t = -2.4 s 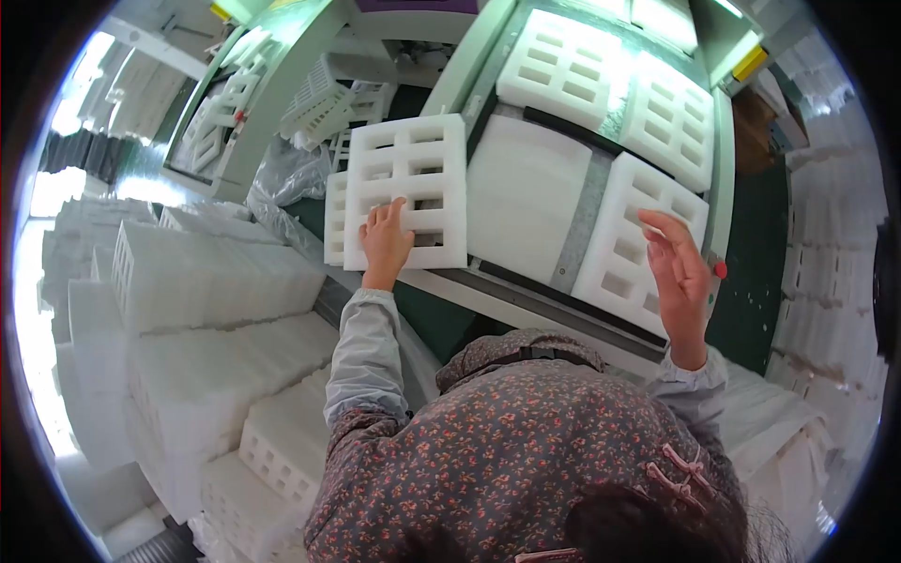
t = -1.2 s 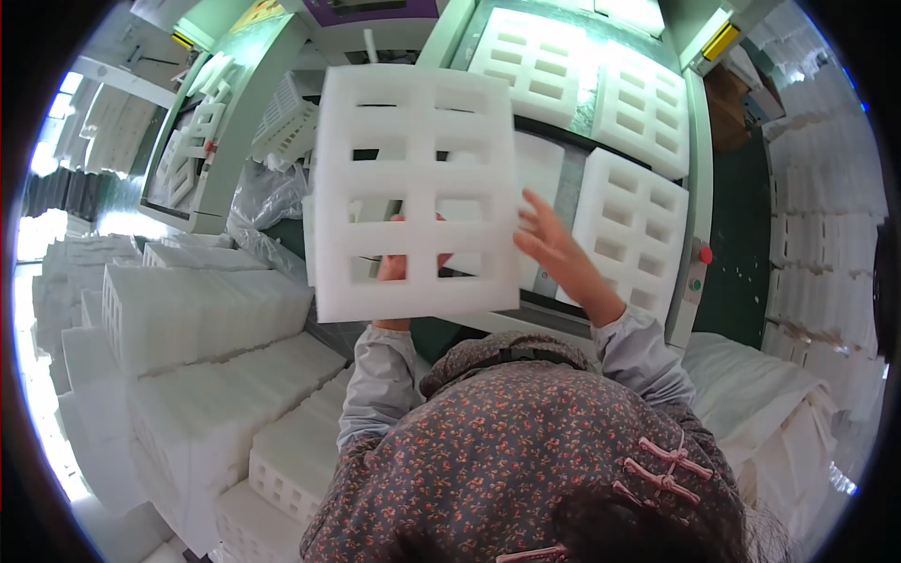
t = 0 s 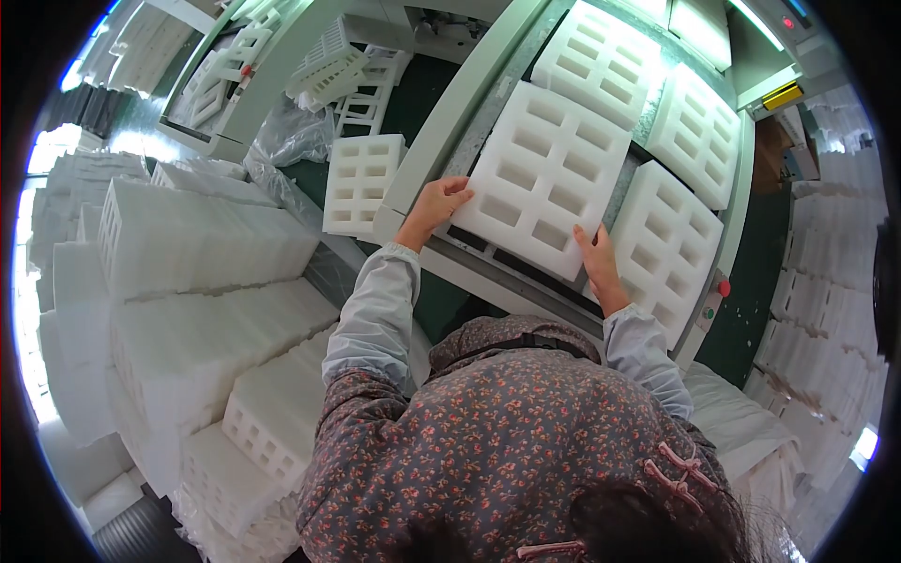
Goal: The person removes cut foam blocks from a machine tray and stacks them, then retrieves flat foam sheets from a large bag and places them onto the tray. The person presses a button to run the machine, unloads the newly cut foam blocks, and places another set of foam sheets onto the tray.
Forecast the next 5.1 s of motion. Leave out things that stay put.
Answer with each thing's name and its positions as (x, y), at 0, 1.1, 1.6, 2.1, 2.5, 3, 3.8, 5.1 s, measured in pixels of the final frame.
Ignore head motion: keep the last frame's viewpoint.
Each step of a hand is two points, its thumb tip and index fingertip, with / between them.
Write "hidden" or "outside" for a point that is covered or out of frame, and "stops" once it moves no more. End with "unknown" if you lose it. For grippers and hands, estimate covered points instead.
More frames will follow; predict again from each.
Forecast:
left hand: (469, 197)/(471, 186) (471, 180)/(469, 167) (559, 90)/(541, 89) (482, 80)/(468, 85) (519, 140)/(508, 112) (532, 145)/(523, 112) (552, 171)/(546, 138) (635, 220)/(629, 206)
right hand: (579, 229)/(581, 221) (573, 237)/(590, 224) (572, 238)/(594, 226) (570, 236)/(593, 226) (584, 221)/(601, 217) (604, 180)/(598, 183) (605, 177)/(599, 180) (667, 265)/(678, 245)

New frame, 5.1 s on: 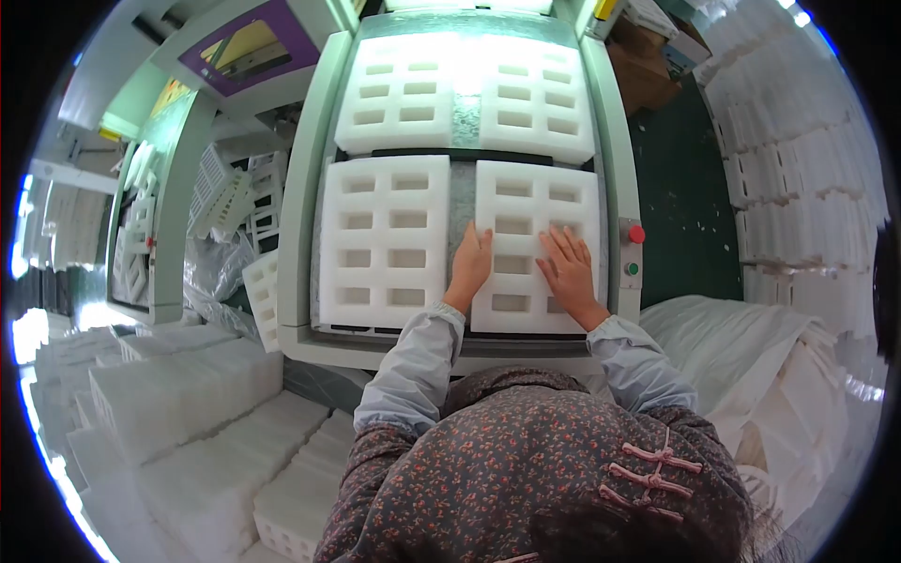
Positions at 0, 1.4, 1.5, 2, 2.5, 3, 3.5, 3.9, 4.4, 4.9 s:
white foam block with eight slots: (535, 245) (562, 252) (562, 252) (543, 246) (543, 245) (538, 244) (534, 243) stops
left hand: (489, 235)/(481, 222) (504, 261)/(481, 234) (502, 288)/(479, 260) (489, 293)/(477, 287) (489, 291)/(481, 288) (490, 262)/(484, 275) (485, 264)/(478, 277) (488, 262)/(479, 263) (489, 302)/(472, 275) (451, 385)/(447, 394)
right hand: (542, 262)/(545, 235) (641, 286)/(646, 268) (638, 288)/(644, 270) (590, 308)/(589, 298) (591, 306)/(589, 309) (587, 306)/(590, 309) (590, 306)/(593, 307) (590, 308)/(591, 305) (635, 288)/(642, 269) (635, 295)/(637, 270)

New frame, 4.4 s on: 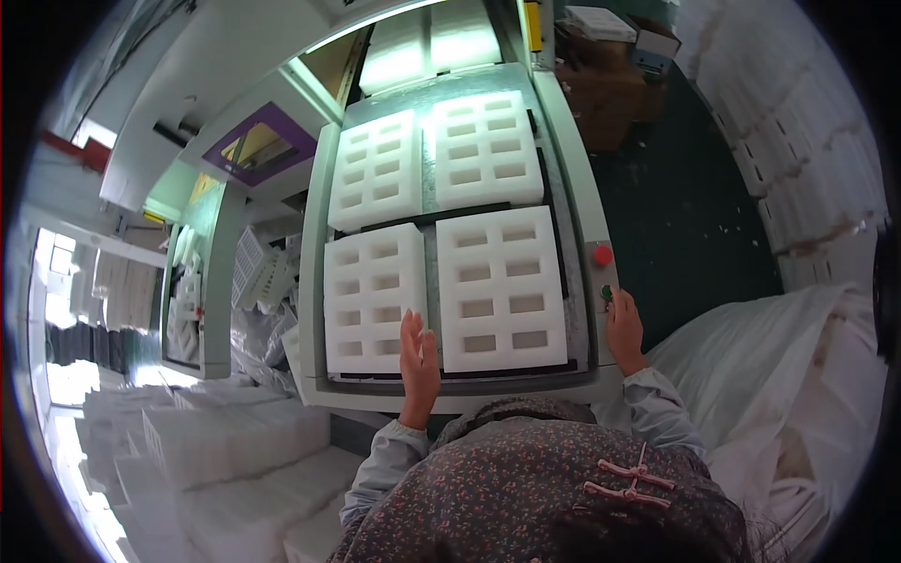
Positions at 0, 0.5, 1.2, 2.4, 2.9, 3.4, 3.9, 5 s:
left hand: (431, 340)/(418, 319) (435, 420)/(435, 429) (451, 437)/(448, 438) (450, 562)/outside (448, 554)/(452, 556) outside outside outside
right hand: (611, 308)/(613, 287) (613, 315)/(608, 290) (612, 348)/(617, 323) (574, 558)/(583, 551) outside outside outside outside

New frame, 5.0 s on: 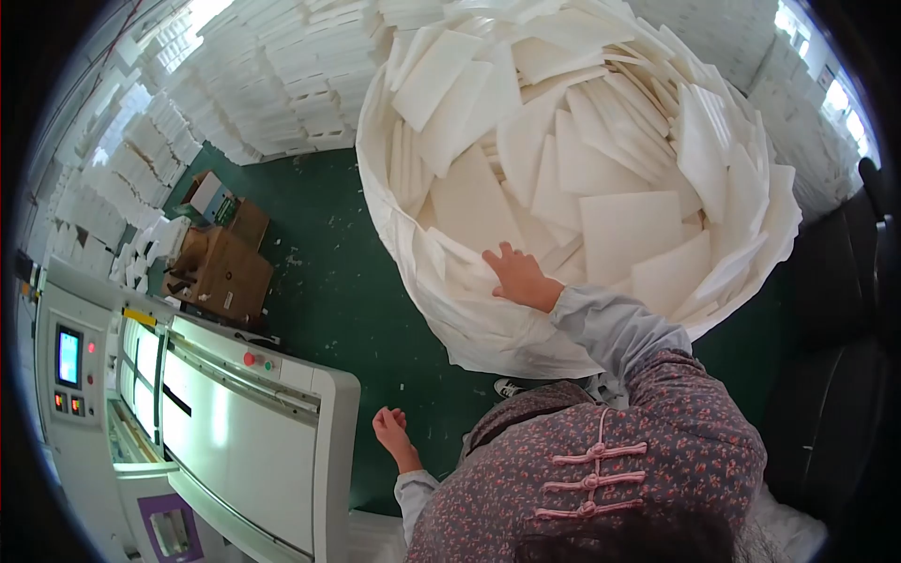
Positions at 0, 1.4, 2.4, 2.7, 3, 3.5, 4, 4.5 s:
bunch of flat white foam sheets: (474, 211) (466, 236) (386, 326) (387, 360) (394, 369) (363, 360) (330, 405) (293, 428)
flat white foam sheet: hidden hidden hidden hidden hidden hidden (442, 237) (354, 206)
left hand: (385, 413)/(387, 411) (381, 431)/(381, 428) (369, 410)/(368, 390) (370, 438)/(362, 418) (375, 444)/(366, 421) (377, 441)/(364, 423) (368, 468)/(360, 456) (335, 477)/(329, 464)
right hand: (497, 299)/(490, 263) (487, 323)/(471, 294) (496, 344)/(479, 303) (482, 349)/(456, 306) (462, 375)/(460, 322) (470, 228)/(464, 232) (428, 251)/(435, 247) (478, 270)/(453, 231)

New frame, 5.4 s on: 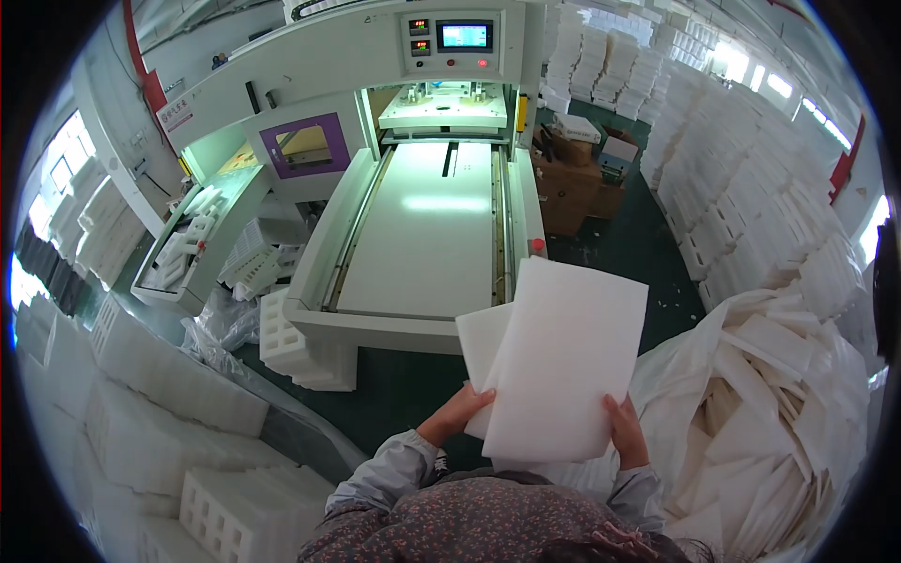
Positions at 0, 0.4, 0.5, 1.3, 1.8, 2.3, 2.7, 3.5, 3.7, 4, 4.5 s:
bunch of flat white foam sheets: (518, 360) (534, 363) (534, 361) (496, 346) (409, 310) (437, 252) (444, 225) (302, 160) (322, 150) (313, 143) (290, 202)
flat white foam sheet: (567, 360) (579, 364) (574, 362) (503, 344) (419, 310) (442, 235) (443, 211) (355, 156) (369, 149) (363, 153) (391, 181)
left hand: (497, 395)/(502, 382) (498, 379)/(483, 345) (498, 374)/(485, 340) (423, 358)/(432, 339) (351, 337)/(358, 333) (389, 301)/(378, 269) (428, 254)/(436, 236) (322, 183)/(303, 185) (341, 175)/(322, 176) (326, 174)/(307, 173) (271, 221)/(268, 226)
right hand: (609, 399)/(611, 377) (611, 410)/(611, 387) (610, 411)/(612, 385) (540, 396)/(562, 358) (454, 367)/(477, 332) (437, 272)/(453, 258) (494, 236)/(478, 220) (389, 172)/(396, 162) (382, 185)/(381, 175) (391, 172)/(396, 166) (409, 179)/(420, 174)

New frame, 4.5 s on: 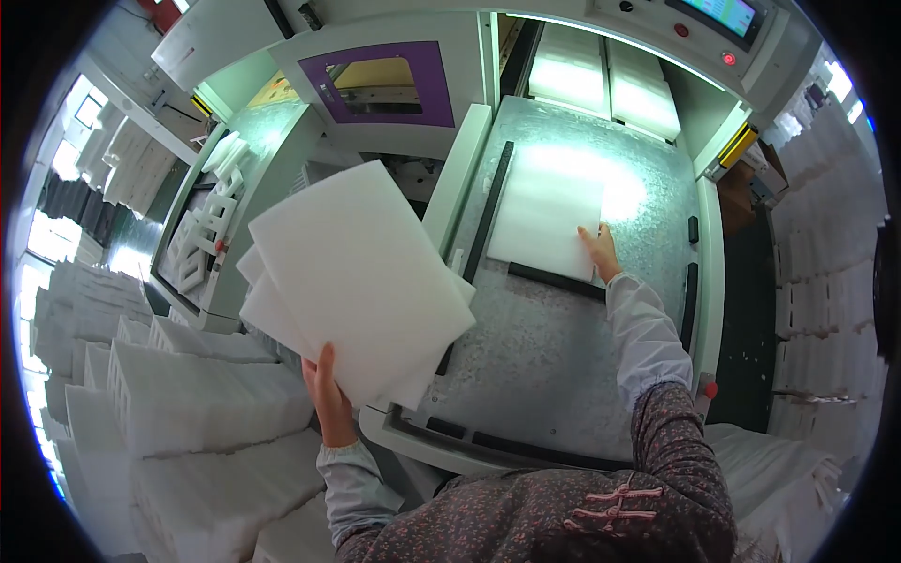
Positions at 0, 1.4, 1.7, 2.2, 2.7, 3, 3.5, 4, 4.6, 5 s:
bunch of flat white foam sheets: (359, 281) (432, 348) (492, 354) (483, 371) (504, 352) (504, 361) (505, 394) (496, 418) (316, 401) (303, 430)
flat white foam sheet: hidden (519, 322) (544, 313) (661, 243) (661, 253) (661, 250) (659, 259) stops
flat white foam sheet: hidden hidden hidden hidden hidden hidden hidden hidden (545, 354) (504, 360)
left hand: (330, 349)/(322, 333) (468, 444)/(442, 422) (519, 438)/(500, 421) (430, 417)/(418, 394) (456, 397)/(441, 375) (445, 400)/(439, 382) (437, 418)/(435, 397) (443, 426)/(452, 414) (314, 448)/(317, 444) (297, 477)/(302, 469)
right hand: (578, 227)/(594, 217) (542, 341)/(551, 308) (565, 335)/(573, 314) (688, 252)/(692, 246) (654, 271)/(660, 256) (652, 274)/(659, 260) (571, 389)/(564, 362) (549, 394)/(513, 393) (595, 369)/(580, 366) (547, 374)/(548, 378)

